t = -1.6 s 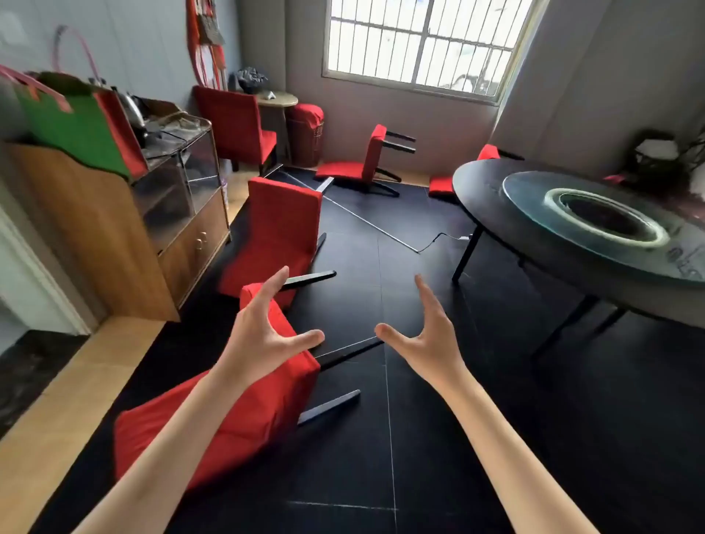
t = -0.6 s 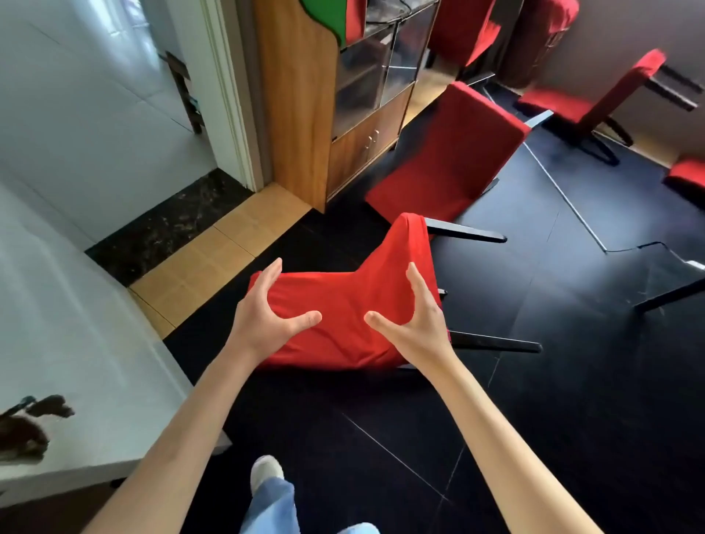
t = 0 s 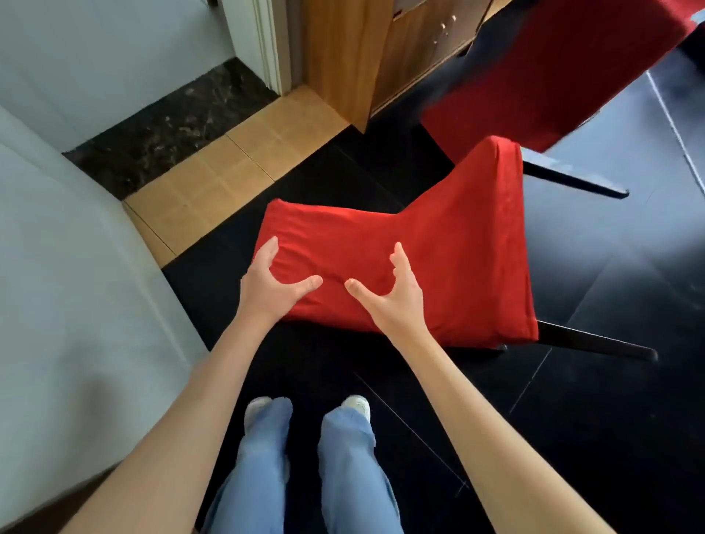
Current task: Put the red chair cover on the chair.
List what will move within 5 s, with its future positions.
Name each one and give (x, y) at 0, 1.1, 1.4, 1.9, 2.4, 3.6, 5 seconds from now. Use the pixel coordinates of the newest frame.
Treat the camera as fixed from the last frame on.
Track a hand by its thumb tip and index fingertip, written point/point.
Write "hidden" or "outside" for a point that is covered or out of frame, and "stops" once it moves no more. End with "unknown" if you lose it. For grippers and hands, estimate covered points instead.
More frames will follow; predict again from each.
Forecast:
red-covered chair with black legs: (430, 264) (430, 264) (430, 264) (401, 271) (404, 272) (401, 274) (409, 224)
left hand: (319, 277)/(274, 236) (289, 297)/(260, 293) (299, 298)/(269, 293) (297, 298)/(267, 300) (298, 299)/(268, 298) (296, 304)/(261, 307) (304, 240)/(265, 243)
right hand: (346, 280)/(399, 242) (327, 305)/(357, 304) (333, 309)/(361, 311) (335, 303)/(363, 308) (336, 304)/(365, 307) (337, 309)/(370, 309) (346, 242)/(381, 246)

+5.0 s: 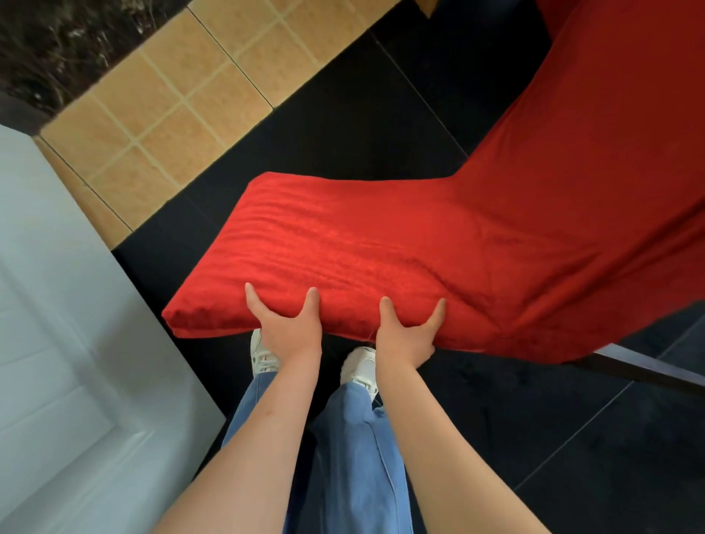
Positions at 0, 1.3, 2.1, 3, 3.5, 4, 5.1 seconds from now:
red-covered chair with black legs: (496, 242) (545, 141) (512, 187) (457, 256) (454, 265) (419, 262) (286, 273)
left hand: (313, 286)/(245, 284) (330, 183)/(267, 175) (298, 242)/(236, 236) (255, 270)/(196, 257) (256, 268)/(191, 257) (185, 278)/(88, 274) (54, 264)/(73, 239)
right hand: (387, 292)/(447, 298) (415, 192)/(463, 199) (386, 243)/(429, 246) (342, 287)/(385, 295) (345, 284)/(395, 296) (314, 275)/(386, 277) (159, 260)/(202, 240)

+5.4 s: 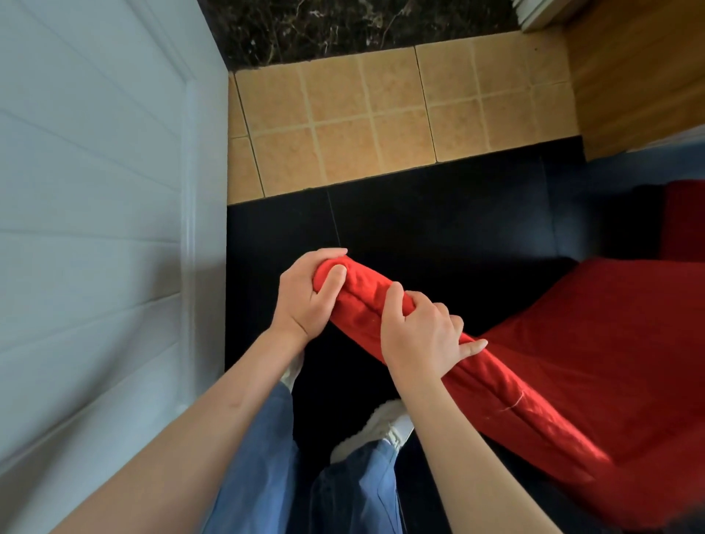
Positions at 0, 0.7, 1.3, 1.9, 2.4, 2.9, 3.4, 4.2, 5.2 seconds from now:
red-covered chair with black legs: (556, 374) (547, 371) (545, 371) (586, 405) outside outside hidden hidden hidden
left hand: (338, 261)/(347, 252) (345, 265)/(346, 274) (345, 264)/(350, 271) (369, 266)/(360, 280) (498, 287)/(473, 306) outside unknown
right hand: (399, 283)/(405, 293) (398, 283)/(399, 318) (386, 293)/(399, 322) (411, 293)/(429, 333) (546, 328)/(536, 373) outside unknown

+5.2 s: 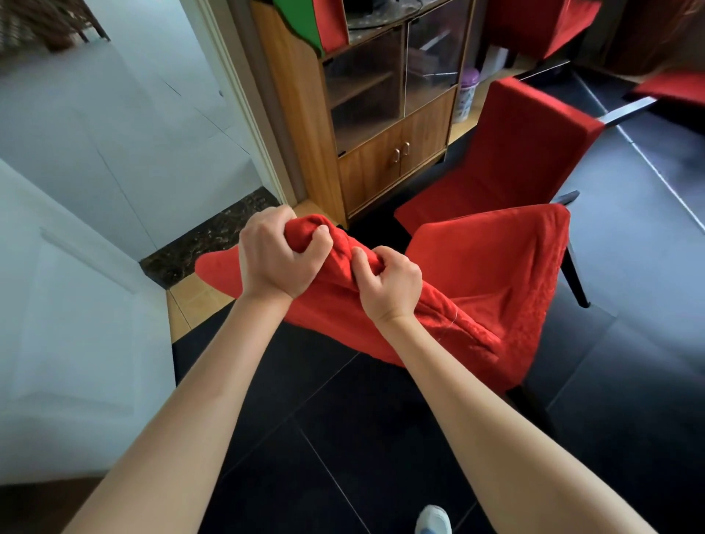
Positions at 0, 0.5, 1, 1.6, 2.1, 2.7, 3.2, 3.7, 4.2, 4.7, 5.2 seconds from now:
red-covered chair with black legs: (435, 297) (450, 298) (466, 307) (495, 313) (518, 329) (544, 340) (542, 347) (538, 356) (541, 354) (528, 343) (546, 341)
left hand: (321, 220)/(299, 241) (366, 225)/(340, 244) (488, 246)/(445, 263) (694, 301)/(620, 306) outside outside outside outside outside outside outside
right hand: (359, 242)/(364, 275) (399, 249)/(398, 282) (508, 275)/(482, 303) (680, 327)/(614, 341) outside outside outside outside outside outside outside

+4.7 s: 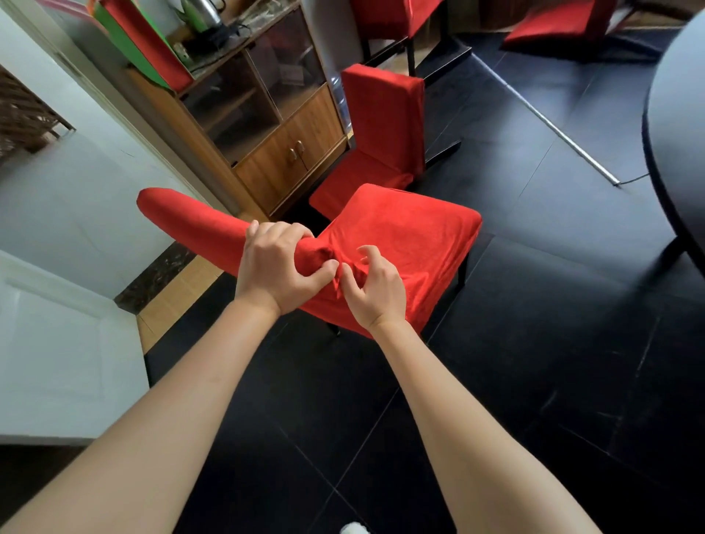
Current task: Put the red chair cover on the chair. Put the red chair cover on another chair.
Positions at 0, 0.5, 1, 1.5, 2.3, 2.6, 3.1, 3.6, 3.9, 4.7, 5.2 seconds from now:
red-covered chair with black legs: (369, 264) (382, 258) stops
left hand: (335, 255)/(307, 243) (234, 204)/(210, 184) (104, 163)/(88, 141) (95, 122)/(91, 104) (142, 65)/(144, 53) (173, 54)/(178, 42) (235, 38)/(239, 27) (271, 33)/(276, 25) (286, 31)/(291, 19) (312, 2)/(313, 2) (302, 14)/(298, 11)
right hand: (341, 261)/(356, 251) (290, 194)/(313, 160) (136, 162)/(168, 125) (131, 127)/(151, 95) (177, 72)/(193, 49) (201, 64)/(218, 44) (257, 41)/(274, 21) (290, 41)/(308, 26) (298, 39)/(317, 25) (331, 8)/outside (322, 11)/outside

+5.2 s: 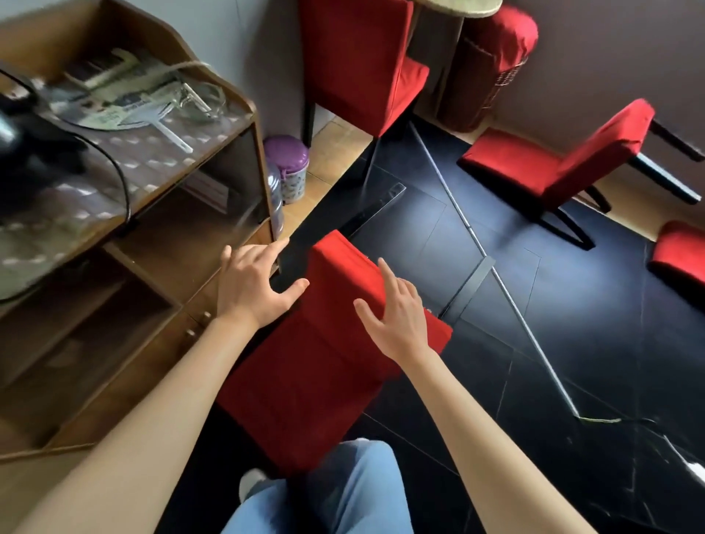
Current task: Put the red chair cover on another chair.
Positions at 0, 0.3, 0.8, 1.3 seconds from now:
left hand: (304, 281)/(285, 244) (293, 260)/(261, 231) (296, 353)/(246, 348) (334, 438)/(294, 441)
right hand: (358, 295)/(382, 256) (354, 265)/(365, 221) (352, 318)/(337, 275) (368, 408)/(354, 369)

